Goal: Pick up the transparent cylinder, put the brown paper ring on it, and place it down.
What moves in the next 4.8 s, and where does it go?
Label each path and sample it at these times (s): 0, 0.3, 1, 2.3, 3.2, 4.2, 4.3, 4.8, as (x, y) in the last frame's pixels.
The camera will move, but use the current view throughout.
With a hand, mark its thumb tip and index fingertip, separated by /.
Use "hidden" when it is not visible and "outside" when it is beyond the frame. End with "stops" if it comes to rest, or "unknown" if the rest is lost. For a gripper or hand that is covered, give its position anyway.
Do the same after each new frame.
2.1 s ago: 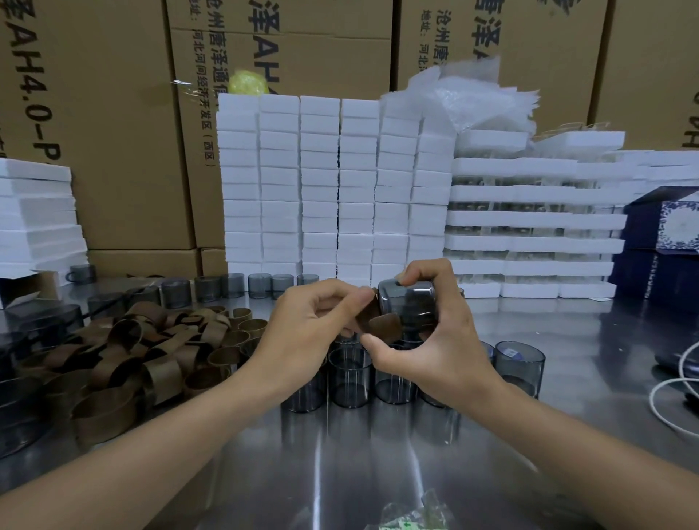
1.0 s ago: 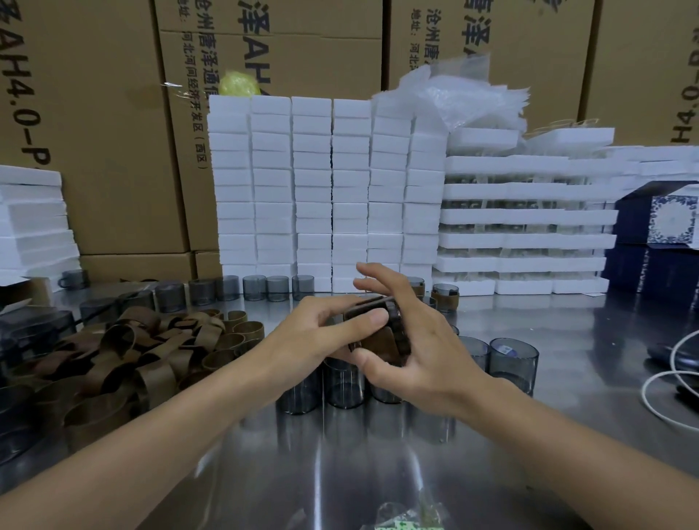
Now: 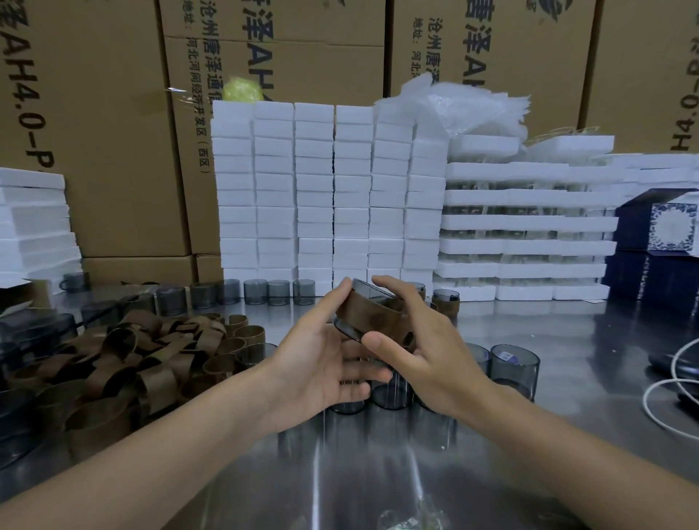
smoky transparent cylinder: (369, 314) (359, 317) (420, 267) (443, 300) stops
brown paper ring: (371, 317) (360, 318) (416, 273) (444, 310) stops
smoky transparent cylinder: (512, 372) (512, 372) (512, 372) (512, 372) (483, 274) (374, 276) stops
left hand: (358, 281)/(402, 336) (349, 289)/(398, 335) (338, 274)/(378, 309) (303, 276)/(326, 306) (328, 301)/(341, 313) (350, 322)/(353, 239) stops
right hand: (366, 332)/(370, 277) (354, 335)/(360, 277) (412, 288)/(422, 274) (478, 323)/(477, 309) (494, 281)/(494, 278) (385, 297)/(389, 253) stops

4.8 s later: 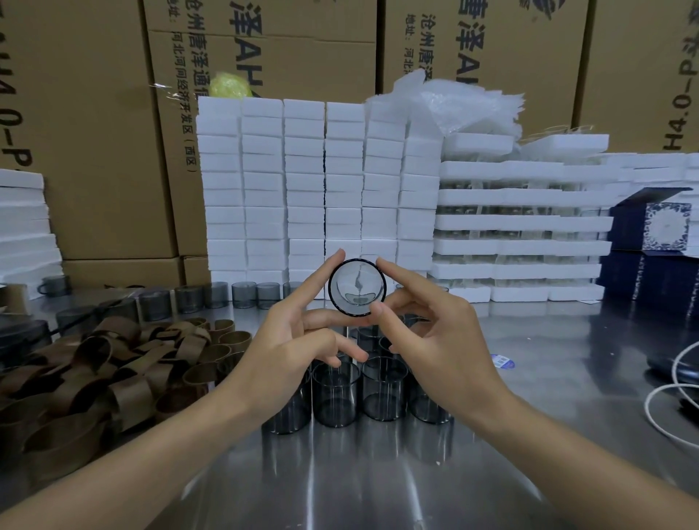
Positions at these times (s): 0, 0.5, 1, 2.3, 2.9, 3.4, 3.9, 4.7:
smoky transparent cylinder: (357, 287) (371, 299) (356, 319) (403, 318) (393, 319) (385, 330) (378, 335) (397, 327)
brown paper ring: hidden (231, 343) (231, 343) (244, 348) (330, 304) (345, 332) (350, 335) (375, 329)
left hand: (338, 331)/(340, 244) (371, 348)/(360, 261) (369, 327)/(358, 290) (240, 344)/(244, 344) (338, 327)/(335, 296) (354, 358)/(359, 308) (358, 361)/(363, 301) (342, 318)/(355, 312)
right hand: (376, 304)/(380, 258) (358, 335)/(375, 272) (352, 353)/(355, 287) (383, 325)/(409, 301) (373, 349)/(392, 300) (360, 340)/(371, 297) (341, 360)/(370, 299) (356, 351)/(387, 305)

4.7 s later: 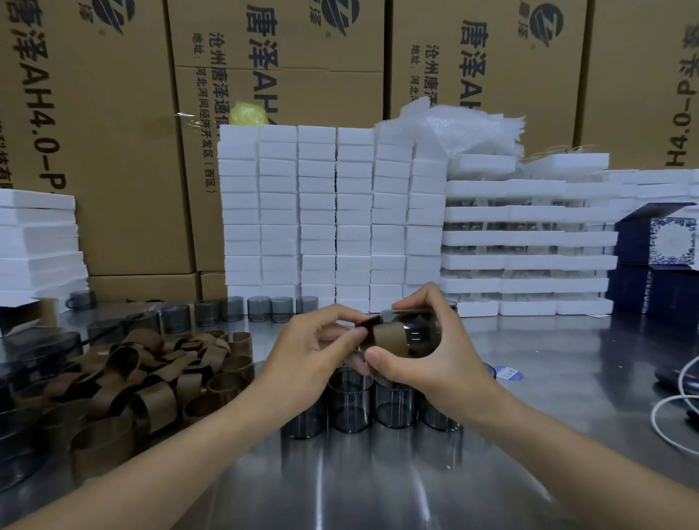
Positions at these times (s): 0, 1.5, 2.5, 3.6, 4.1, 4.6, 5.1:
smoky transparent cylinder: (408, 333) (385, 353) (371, 333) (351, 333) (353, 331) (357, 334) (476, 266)
brown paper ring: (388, 338) (372, 352) (371, 330) (351, 327) (353, 330) (357, 333) (470, 270)
left hand: (356, 329)/(368, 323) (371, 317)/(392, 336) (353, 300)/(396, 330) (335, 301)/(384, 329) (334, 307)/(387, 329) (324, 299)/(394, 331) (325, 289)/(364, 304)
right hand: (371, 358)/(398, 316) (356, 385)/(370, 298) (358, 367)/(379, 293) (358, 355)/(370, 301) (357, 353)/(371, 301) (358, 358)/(373, 306) (465, 275)/(481, 273)

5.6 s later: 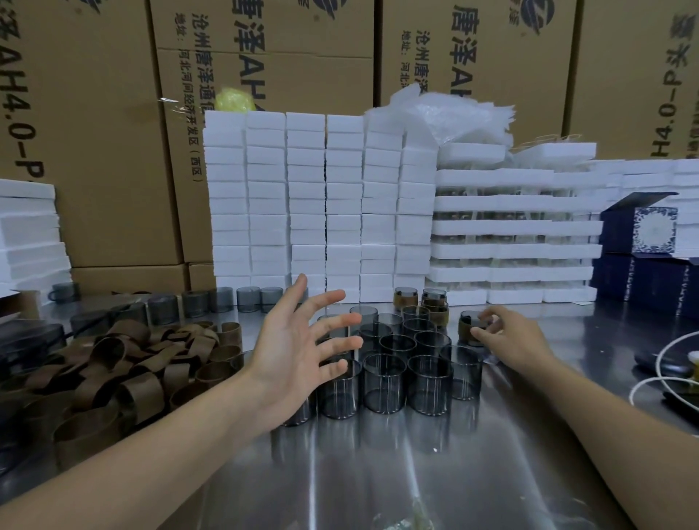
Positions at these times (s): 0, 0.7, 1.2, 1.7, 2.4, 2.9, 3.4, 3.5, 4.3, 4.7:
smoky transparent cylinder: (474, 329) (439, 308) (371, 302) (371, 302) (371, 302) (371, 302) hidden hidden hidden hidden
brown paper ring: (472, 332) (439, 311) (371, 305) (371, 305) (371, 305) (371, 305) hidden hidden hidden hidden
smoky transparent cylinder: (339, 391) (339, 391) (339, 391) (339, 391) (339, 391) (340, 383) (334, 300) (332, 292) (311, 278) (314, 280)
left hand: (308, 276)/(348, 294) (297, 269)/(339, 288) (303, 283)/(317, 299) (341, 350)/(339, 348) (307, 325)/(316, 330) (305, 326)/(325, 320) (323, 328)/(327, 276) (329, 324)/(323, 270) (324, 302)/(302, 254) (322, 304)/(301, 254)
right hand: (471, 330)/(476, 322) (465, 334)/(451, 329) (432, 316)/(433, 324) (364, 304)/(362, 311) (316, 401)/(308, 309) (329, 407)/(323, 347) (332, 334)/(328, 266) (334, 328)/(330, 262) (340, 314)/(337, 259) (340, 315)/(337, 262)

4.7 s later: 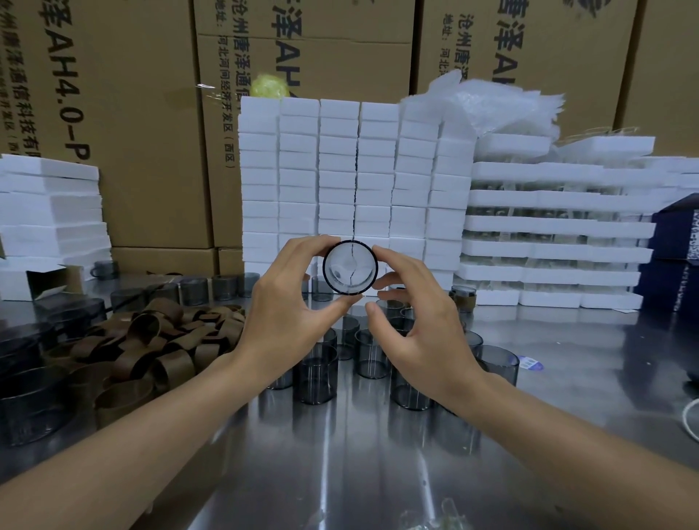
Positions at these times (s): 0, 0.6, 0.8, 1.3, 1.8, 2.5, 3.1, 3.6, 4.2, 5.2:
smoky transparent cylinder: (351, 268) (351, 271) (351, 271) (366, 282) (379, 299) (381, 289) (378, 318) (401, 280) (397, 284) (392, 286)
brown paper ring: hidden hidden hidden hidden hidden hidden hidden hidden (256, 327) (355, 288)
left hand: (353, 294)/(334, 242) (354, 297)/(336, 245) (355, 297)/(336, 245) (366, 312)/(350, 249) (374, 324)/(367, 269) (363, 271)/(369, 303) (376, 280)/(388, 335) (282, 320)/(290, 315) (261, 335)/(270, 326) (342, 277)/(330, 283)
right hand: (371, 306)/(372, 251) (373, 306)/(371, 255) (372, 305)/(373, 254) (377, 290)/(379, 260) (356, 312)/(371, 272) (374, 283)/(373, 272) (364, 322)/(390, 311) (392, 278)/(405, 271) (387, 281)/(403, 275) (352, 312)/(379, 251)

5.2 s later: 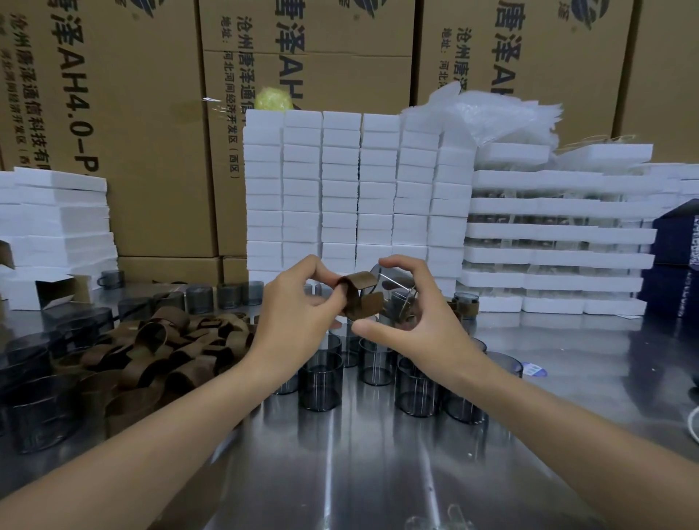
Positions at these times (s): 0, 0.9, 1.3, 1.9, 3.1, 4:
smoky transparent cylinder: (395, 293) (399, 315) (393, 317) (383, 336) (376, 287) (383, 276)
brown paper ring: (359, 295) (370, 319) (367, 321) (384, 342) (376, 284) (383, 276)
left hand: (346, 285)/(335, 291) (367, 282)/(372, 296) (368, 277)/(372, 298) (382, 304)/(389, 322) (350, 262)/(380, 253) (370, 273)/(378, 246)
right hand: (357, 319)/(382, 259) (355, 340)/(384, 291) (351, 342)/(376, 289) (371, 360)/(361, 283) (382, 291)/(375, 250) (376, 274)/(386, 283)

